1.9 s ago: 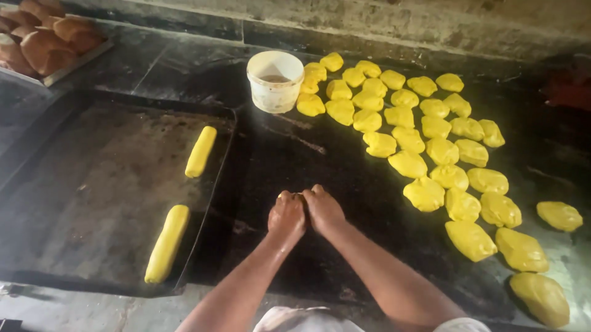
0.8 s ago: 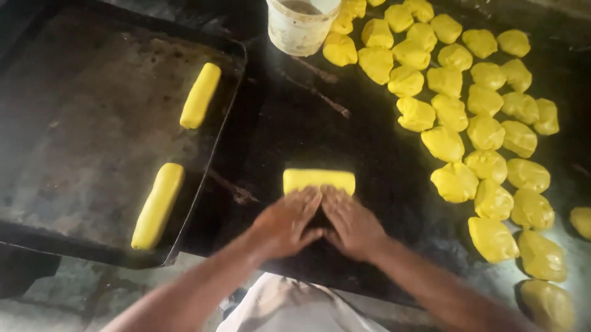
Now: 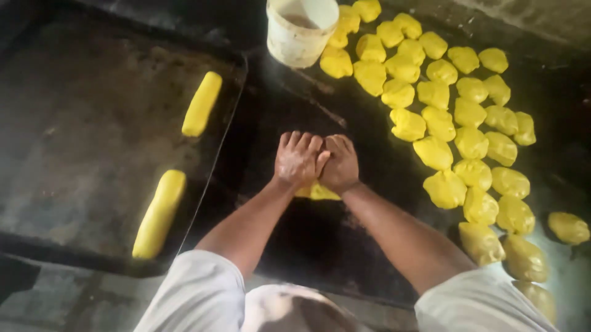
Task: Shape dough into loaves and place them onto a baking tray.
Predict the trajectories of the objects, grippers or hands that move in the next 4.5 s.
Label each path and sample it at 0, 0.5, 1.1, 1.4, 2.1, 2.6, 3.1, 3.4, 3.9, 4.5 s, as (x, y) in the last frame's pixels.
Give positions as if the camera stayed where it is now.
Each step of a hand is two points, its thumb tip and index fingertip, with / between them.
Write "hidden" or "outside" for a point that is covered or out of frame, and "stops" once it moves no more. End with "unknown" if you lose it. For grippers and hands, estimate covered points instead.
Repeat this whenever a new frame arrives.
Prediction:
yellow dough piece: (317, 184) (314, 201) (317, 171) (310, 200) (318, 182) (322, 187) (114, 202) (82, 212) (93, 211) (101, 199)
left hand: (330, 160)/(319, 148) (310, 243)/(302, 202) (338, 144)/(326, 135) (338, 216)/(318, 183) (321, 189)/(316, 168) (291, 194)/(298, 189) (85, 258)/(79, 238) (62, 260)/(59, 244) (56, 257)/(58, 247) (86, 212)/(80, 186)
right hand: (319, 153)/(321, 149) (320, 235)/(327, 200) (331, 144)/(331, 129) (331, 211)/(328, 186) (345, 194)/(339, 173) (341, 180)/(349, 160) (137, 171)/(121, 143) (98, 178)/(66, 154) (129, 183)/(109, 175) (325, 230)/(320, 221)

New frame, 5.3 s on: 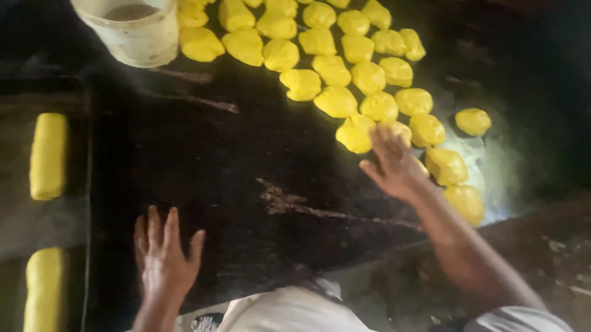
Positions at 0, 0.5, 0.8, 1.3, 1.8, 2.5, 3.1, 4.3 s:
yellow dough piece: (356, 134) (366, 111) (306, 130) (221, 212) (242, 215) (244, 194) (243, 205) (233, 185)
left hand: (204, 234)/(179, 208) (212, 226)/(183, 204) (195, 238)/(167, 218) (185, 241)/(160, 221) (238, 167)/(211, 138) (244, 195)/(231, 168) (246, 212)/(244, 194) (220, 155)/(207, 146)
right hand: (360, 164)/(366, 134) (371, 113)/(367, 99) (308, 158)/(309, 136) (200, 162)/(199, 138) (231, 173)/(224, 139) (254, 189)/(239, 166) (264, 201)/(258, 187) (223, 148)/(215, 133)

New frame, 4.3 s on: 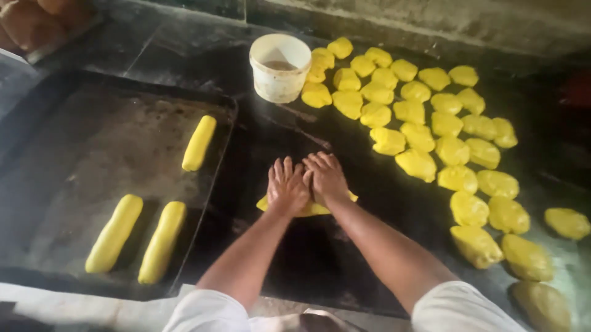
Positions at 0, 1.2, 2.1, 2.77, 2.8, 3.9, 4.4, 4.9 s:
yellow dough piece: (307, 203) (298, 202) (308, 211) (304, 196) (304, 198) (304, 217) (306, 183) (293, 170)
left hand: (305, 176)/(297, 167) (308, 207)/(308, 196) (315, 225)/(308, 223) (314, 234)/(308, 200) (315, 226)/(311, 199) (310, 255)/(299, 231) (322, 166)/(305, 159) (316, 156)/(305, 138)
right hand: (309, 172)/(306, 159) (315, 203)/(308, 192) (325, 234)/(320, 219) (314, 232)/(308, 208) (316, 229)/(308, 211) (323, 242)/(321, 219) (316, 157)/(312, 154) (309, 170)/(310, 145)

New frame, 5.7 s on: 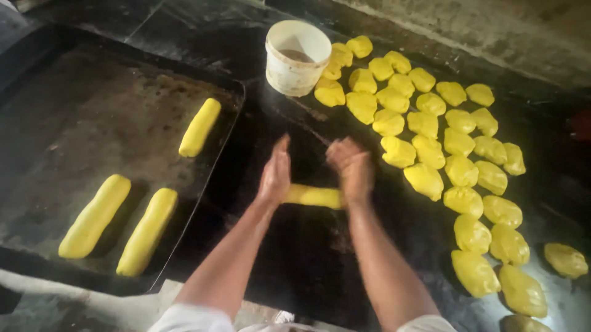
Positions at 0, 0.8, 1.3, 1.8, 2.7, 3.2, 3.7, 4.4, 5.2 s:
yellow dough piece: (314, 196) (278, 196) (2, 207) (21, 217) (25, 210) stops
yellow dough piece: (475, 273) (475, 273) (475, 273) (475, 273) (475, 273) hidden hidden (335, 247) (324, 228)
left hand: (281, 145)/(286, 130) (241, 216)/(248, 207) outside outside (266, 250)/(259, 229) (275, 250)/(259, 229) (275, 246)/(263, 230) (335, 220)/(328, 189) (321, 272)/(321, 236)
right hand: (363, 145)/(349, 133) (300, 179)/(301, 166) (35, 166)/(30, 157) (66, 172)/(54, 169) (407, 261)/(417, 247) unknown

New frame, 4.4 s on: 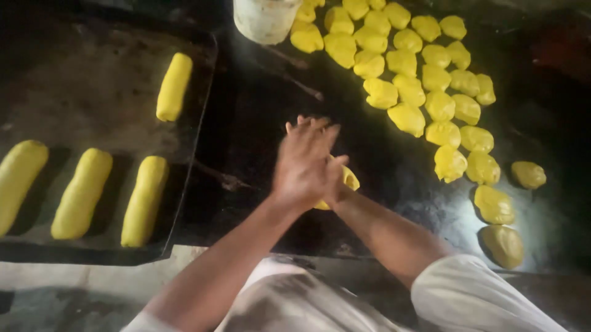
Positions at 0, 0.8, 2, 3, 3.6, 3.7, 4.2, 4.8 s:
yellow dough piece: (334, 186) (321, 172) (312, 154) (314, 156) (316, 163) (306, 153) (312, 167) (314, 168)
left hand: (337, 157)/(327, 129) (325, 210)/(321, 178) (335, 165)/(324, 165) (292, 158)/(274, 156) (297, 142)/(289, 145) (310, 146)/(310, 149) (314, 131)/(314, 103) (325, 202)/(313, 178)
right hand: (289, 159)/(288, 128) (333, 215)/(326, 185) (334, 171)/(327, 156) (343, 155)/(353, 154) (346, 149)/(350, 148) (330, 145)/(327, 147) (321, 132)/(317, 118) (324, 206)/(319, 181)

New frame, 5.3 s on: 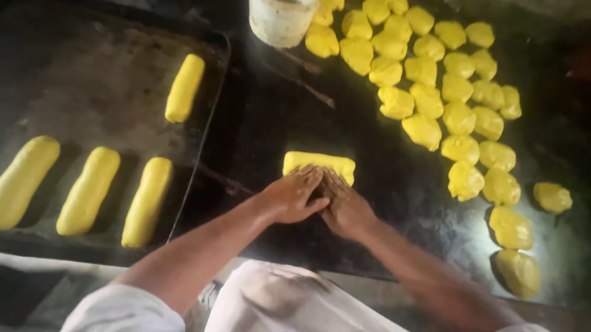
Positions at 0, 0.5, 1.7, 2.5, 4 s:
yellow dough piece: (319, 168) (317, 177) (328, 160) (315, 159) (59, 157)
left hand: (328, 202)/(321, 167) (334, 142)/(319, 133) (344, 149)/(324, 135) (334, 169)/(320, 142) (36, 204)/(18, 182)
right hand: (323, 205)/(324, 173) (321, 141)/(322, 139) (336, 144)/(331, 135) (343, 172)/(337, 149) (117, 114)/(110, 103)

